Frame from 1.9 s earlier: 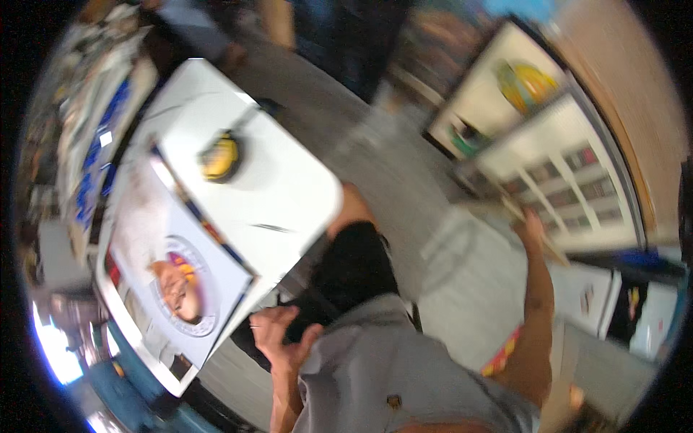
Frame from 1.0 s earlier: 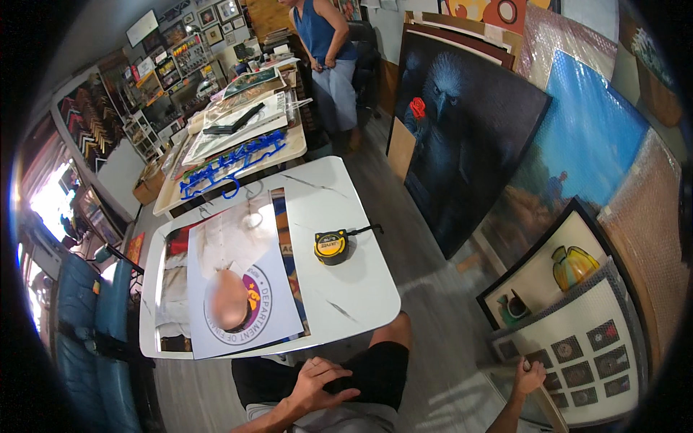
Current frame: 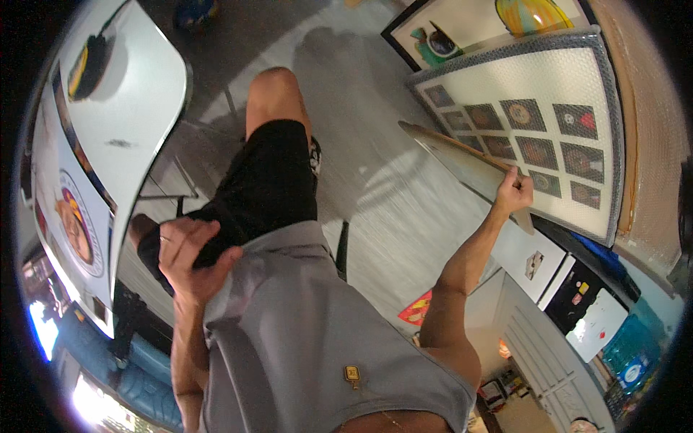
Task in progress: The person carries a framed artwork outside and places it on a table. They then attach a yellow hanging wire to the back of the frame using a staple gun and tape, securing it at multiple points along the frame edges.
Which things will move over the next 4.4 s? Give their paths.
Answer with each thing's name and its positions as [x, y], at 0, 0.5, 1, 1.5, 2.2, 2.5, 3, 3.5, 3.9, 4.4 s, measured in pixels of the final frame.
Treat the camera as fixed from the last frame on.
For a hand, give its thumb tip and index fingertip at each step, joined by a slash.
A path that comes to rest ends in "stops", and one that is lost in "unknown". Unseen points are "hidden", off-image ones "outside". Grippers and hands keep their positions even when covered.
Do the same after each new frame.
silver-framed artwork with black backing: [468, 173] [461, 180] [489, 242] outside hidden hidden hidden hidden hidden hidden
left hand: [242, 249]/[214, 226] [275, 239]/[248, 205] [387, 198]/[393, 136] [254, 347]/[236, 282] unknown
right hand: [512, 165]/[513, 182] [559, 233]/[548, 225] [637, 354]/[641, 332] unknown

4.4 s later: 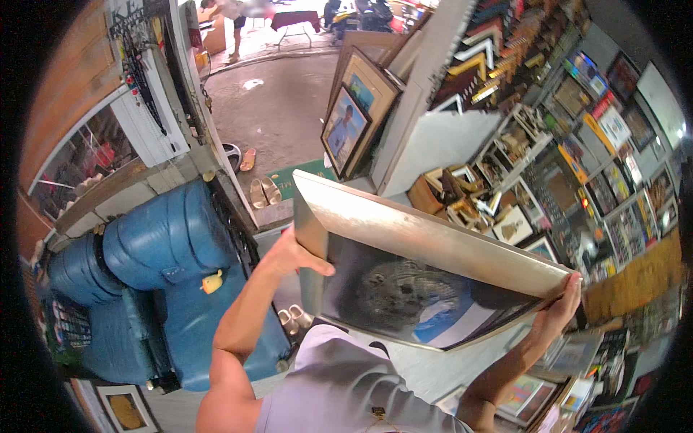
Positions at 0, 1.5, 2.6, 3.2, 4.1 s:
silver-framed artwork with black backing: [417, 281] [278, 52] [246, 42] [219, 35] [188, 46]
left hand: [331, 275]/[332, 221] [255, 38]/[255, 48] [228, 46]/[224, 57] [200, 43]/[198, 49] [172, 59]/[170, 69]
right hand: [578, 279]/[566, 271] [313, 41]/[316, 48] [260, 35]/[267, 36] [232, 28]/[237, 31] [198, 42]/[203, 44]

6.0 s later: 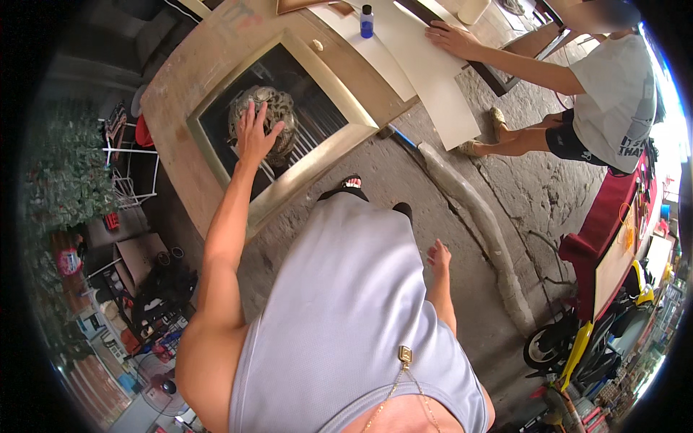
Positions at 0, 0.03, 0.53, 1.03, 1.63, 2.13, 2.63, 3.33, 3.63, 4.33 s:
left hand: [284, 127]/[265, 104] [284, 125]/[265, 102] [283, 126]/[261, 104] [266, 114]/[246, 101] [471, 200]/[462, 189] [563, 207]/[557, 198] [571, 195]/[565, 190] [599, 190]/[594, 184] [613, 193]/[608, 189] [617, 213]/[617, 213]
right hand: [435, 240]/[432, 243] [431, 237]/[427, 240] [408, 253]/[406, 256] [432, 252]/[430, 255] [480, 287]/[476, 288] [531, 279]/[526, 279] [611, 247]/[607, 248] [607, 245]/[607, 246] [605, 247]/[603, 249] [613, 241]/[612, 242]

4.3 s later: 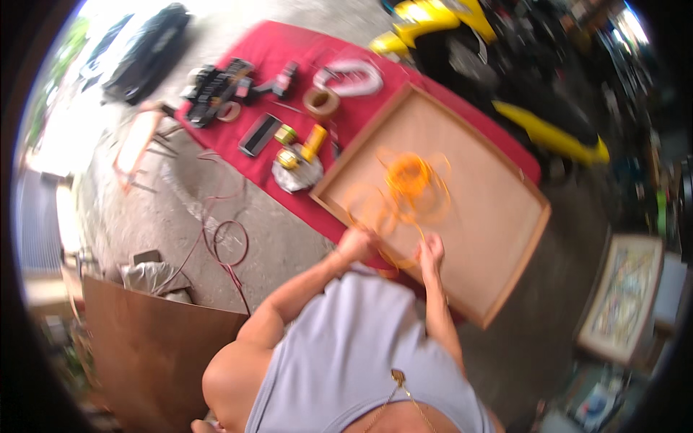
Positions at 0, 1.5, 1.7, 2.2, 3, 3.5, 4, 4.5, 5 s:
yellow hanging cord: [406, 184] [426, 194] [416, 183] [392, 173] [434, 240] [433, 239] [433, 236] [429, 236] [422, 235]
left hand: [370, 248]/[370, 246] [385, 220]/[382, 196] [403, 202]/[406, 170] [394, 205]/[400, 179] [374, 241]/[353, 255] [310, 213]/[285, 231] [294, 184]/[268, 201] [321, 172]/[300, 179] [335, 219]/[312, 219]
right hand: [421, 240]/[423, 239] [502, 285]/[504, 267] [488, 292]/[491, 272] [491, 290]/[487, 291] [607, 281]/[602, 274] [592, 316]/[591, 315] [586, 319]/[587, 314] [586, 325]/[587, 320] [593, 329]/[595, 322]

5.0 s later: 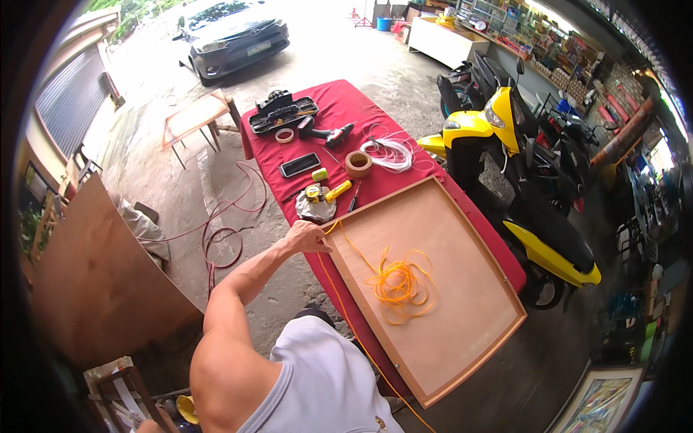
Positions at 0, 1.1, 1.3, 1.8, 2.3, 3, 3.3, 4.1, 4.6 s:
yellow hanging cord: [396, 285] [324, 276] [320, 274] [328, 272] [373, 280] [428, 334] [464, 361] [428, 299] [434, 289]
left hand: [331, 251]/[312, 242] [254, 272]/[260, 271] [231, 278]/[231, 276] [214, 281]/[214, 274] [224, 274]/[230, 275] [383, 406]/[388, 405] outside [382, 349]/[376, 347] [490, 342]/[489, 340]
right hand: outside/[549, 429] [255, 282]/[261, 280] [236, 284]/[242, 282] [248, 287]/[254, 286] [260, 309]/[264, 307] [380, 419]/[385, 413] outside [509, 378]/[510, 371] [492, 282]/[490, 276]

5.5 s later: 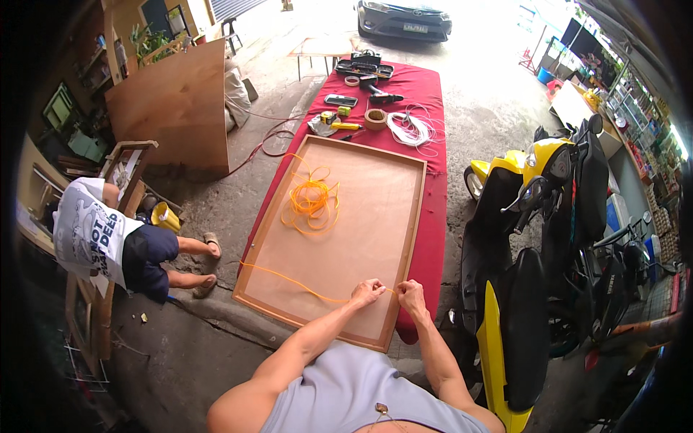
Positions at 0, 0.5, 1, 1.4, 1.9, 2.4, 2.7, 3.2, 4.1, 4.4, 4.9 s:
yellow hanging cord: [310, 199] [311, 200] [308, 199] [310, 198] [310, 200] [309, 200] [310, 201] [311, 205] [318, 221] stops
left hand: [384, 288]/[381, 287] [389, 285]/[386, 288] [386, 285]/[385, 289] [385, 288]/[385, 292] [391, 289]/[391, 289] [398, 292]/[395, 292] [398, 292]/[396, 291] [409, 297]/[402, 294] [385, 290]/[383, 292] stops
right hand: [400, 289]/[398, 287] [399, 292]/[399, 289] [399, 291]/[399, 289] [398, 291]/[398, 289] [397, 290]/[399, 290] [405, 292]/[403, 290] [409, 296]/[412, 296] [405, 284]/[396, 289] [394, 283]/[390, 281] [398, 284]/[392, 285] [402, 286]/[396, 286]

